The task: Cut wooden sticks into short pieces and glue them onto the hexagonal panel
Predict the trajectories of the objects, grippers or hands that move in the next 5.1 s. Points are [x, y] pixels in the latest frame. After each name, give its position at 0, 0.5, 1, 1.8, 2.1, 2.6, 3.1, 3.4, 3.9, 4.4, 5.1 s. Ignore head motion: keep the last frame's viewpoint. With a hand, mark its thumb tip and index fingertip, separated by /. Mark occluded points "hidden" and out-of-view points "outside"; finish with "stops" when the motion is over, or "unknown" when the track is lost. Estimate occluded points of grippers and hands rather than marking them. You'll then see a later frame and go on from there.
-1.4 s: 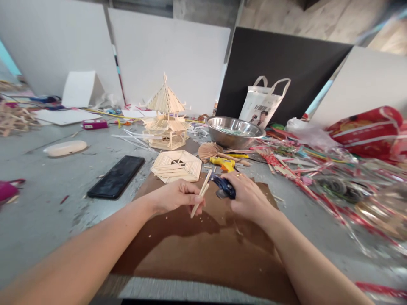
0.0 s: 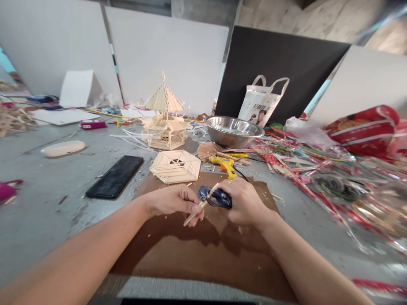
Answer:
blue cutter: [219, 197] [220, 197] [219, 195] [218, 189] [217, 187] [218, 189] [217, 194] [219, 189] [219, 194] [219, 190] [219, 191]
thin wooden stick: [195, 214] [195, 214] [195, 210] [193, 205] [191, 218] stops
wooden chopstick: [208, 197] [209, 195] [210, 191] [206, 183] [206, 183] [208, 183] [208, 189] [209, 183] [209, 189] [208, 184] [209, 185]
left hand: [200, 210]/[201, 221] [202, 209]/[202, 220] [203, 204]/[201, 216] [206, 191]/[202, 197] [206, 187]/[204, 193] [210, 185]/[210, 193] [202, 195]/[202, 204] [211, 189]/[212, 194] [205, 195]/[207, 208] [211, 190]/[212, 197] [209, 190]/[210, 199]
right hand: [223, 204]/[216, 196] [220, 204]/[217, 198] [220, 202]/[219, 197] [218, 195]/[222, 192] [218, 195]/[221, 190] [217, 195]/[220, 191] [216, 202]/[216, 195] [220, 196]/[221, 191] [217, 201]/[217, 196] [219, 196]/[220, 192] [219, 197]/[220, 193]

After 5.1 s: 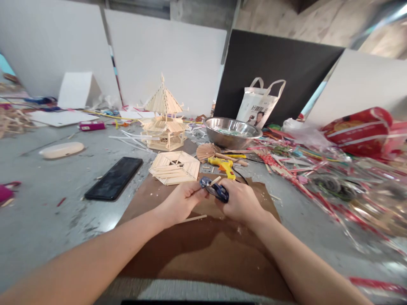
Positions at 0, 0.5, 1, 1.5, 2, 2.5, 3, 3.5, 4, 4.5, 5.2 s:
blue cutter: [218, 191] [236, 172] [258, 175] [246, 176] [258, 186] stops
wooden chopstick: [208, 186] [206, 183] [202, 186] [201, 187] [201, 190] [201, 192] [201, 192] [201, 192] [202, 194] [197, 187] [197, 182]
left hand: [209, 191]/[209, 200] [205, 186]/[206, 194] [200, 188]/[198, 194] [198, 189]/[197, 192] [200, 192]/[195, 195] [198, 194]/[194, 199] [197, 196]/[193, 201] [197, 197]/[193, 201] [204, 196]/[195, 205] [201, 188]/[205, 188] [200, 183]/[204, 186]
right hand: [219, 198]/[219, 194] [231, 179]/[234, 167] [246, 175]/[263, 174] [237, 176]/[239, 164] [206, 192]/[207, 194] [206, 193]/[210, 199] [206, 194]/[208, 200] [206, 194]/[208, 202] [208, 194]/[205, 201] [214, 190]/[211, 191] [234, 178]/[239, 174]

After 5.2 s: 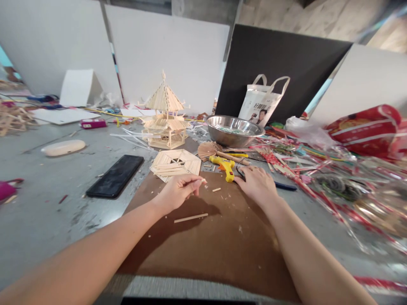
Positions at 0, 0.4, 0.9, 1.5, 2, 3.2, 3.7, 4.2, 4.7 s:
blue cutter: [261, 182] [261, 187] [265, 166] [228, 169] [230, 176] [214, 185] stops
wooden chopstick: [198, 180] [194, 176] [185, 173] [188, 181] [193, 188] [196, 186] [196, 186] [196, 186] hidden
left hand: [201, 182]/[205, 185] [198, 177]/[201, 182] [197, 177]/[190, 185] [201, 184]/[200, 172] [205, 190]/[204, 190] [200, 187]/[206, 190] [199, 188]/[200, 196] [199, 188]/[198, 197] [199, 188]/[197, 197]
right hand: [235, 177]/[240, 172] [256, 191]/[262, 186] [260, 172]/[268, 169] [238, 177]/[232, 178] [223, 197]/[210, 173] [221, 194]/[216, 178] stops

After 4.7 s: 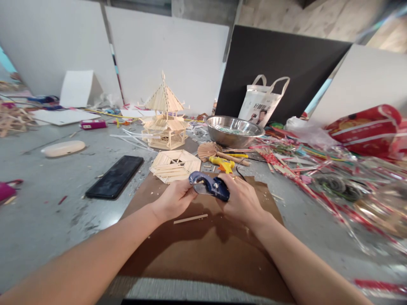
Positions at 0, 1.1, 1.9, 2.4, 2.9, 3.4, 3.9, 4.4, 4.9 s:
blue cutter: [214, 186] [214, 187] [252, 162] [258, 174] [260, 181] stops
thin wooden stick: [191, 219] [191, 219] [191, 219] [203, 221] hidden hidden hidden hidden hidden
wooden chopstick: hidden hidden [202, 196] [179, 190] [187, 185] [188, 188] hidden hidden hidden
short wooden piece: [216, 191] [216, 191] [216, 191] [216, 191] [216, 191] [218, 175] hidden hidden hidden
left hand: [198, 188]/[196, 197] [198, 189]/[195, 198] [202, 196]/[198, 199] [205, 222]/[201, 221] [183, 186]/[180, 187] [178, 189]/[179, 189] [177, 170]/[175, 172] [172, 168]/[175, 167] [177, 174]/[172, 157]
right hand: [222, 196]/[216, 180] [222, 197]/[218, 186] [244, 167]/[258, 162] [248, 175]/[266, 174] [225, 180]/[222, 179] [221, 177]/[219, 176] [215, 185]/[210, 182] [212, 189]/[208, 187] [212, 190]/[209, 189]

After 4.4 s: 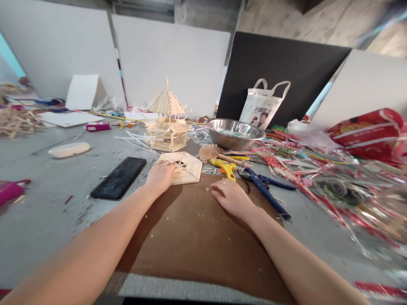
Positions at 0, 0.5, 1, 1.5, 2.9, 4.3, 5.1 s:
bunch of cut wooden sticks: [176, 172] [173, 171] [175, 172] [175, 171] [203, 185] [204, 191] [204, 191]
left hand: [175, 170]/[177, 168] [180, 176]/[175, 159] [174, 174]/[175, 171] [173, 174]/[171, 171] [209, 189]/[206, 189] [211, 190]/[210, 194] [212, 191]/[212, 198]

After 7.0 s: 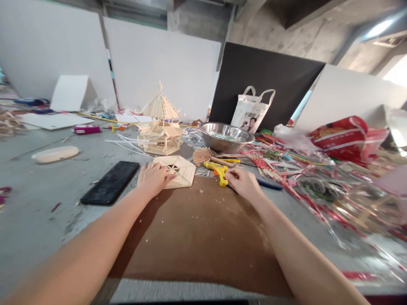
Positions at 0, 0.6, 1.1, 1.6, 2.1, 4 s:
chopsticks in red and clear wrapper: hidden hidden [258, 162] [213, 179] [206, 183] [205, 207]
left hand: [175, 175]/[166, 172] [176, 178]/[174, 171] [182, 180]/[183, 174] [198, 193]/[201, 175] [194, 191]/[191, 193] [195, 196]/[192, 199]
right hand: [229, 172]/[227, 174] [255, 170]/[259, 169] [262, 161]/[262, 161] [232, 171]/[228, 170] [220, 172]/[214, 176] [265, 166]/[270, 166]

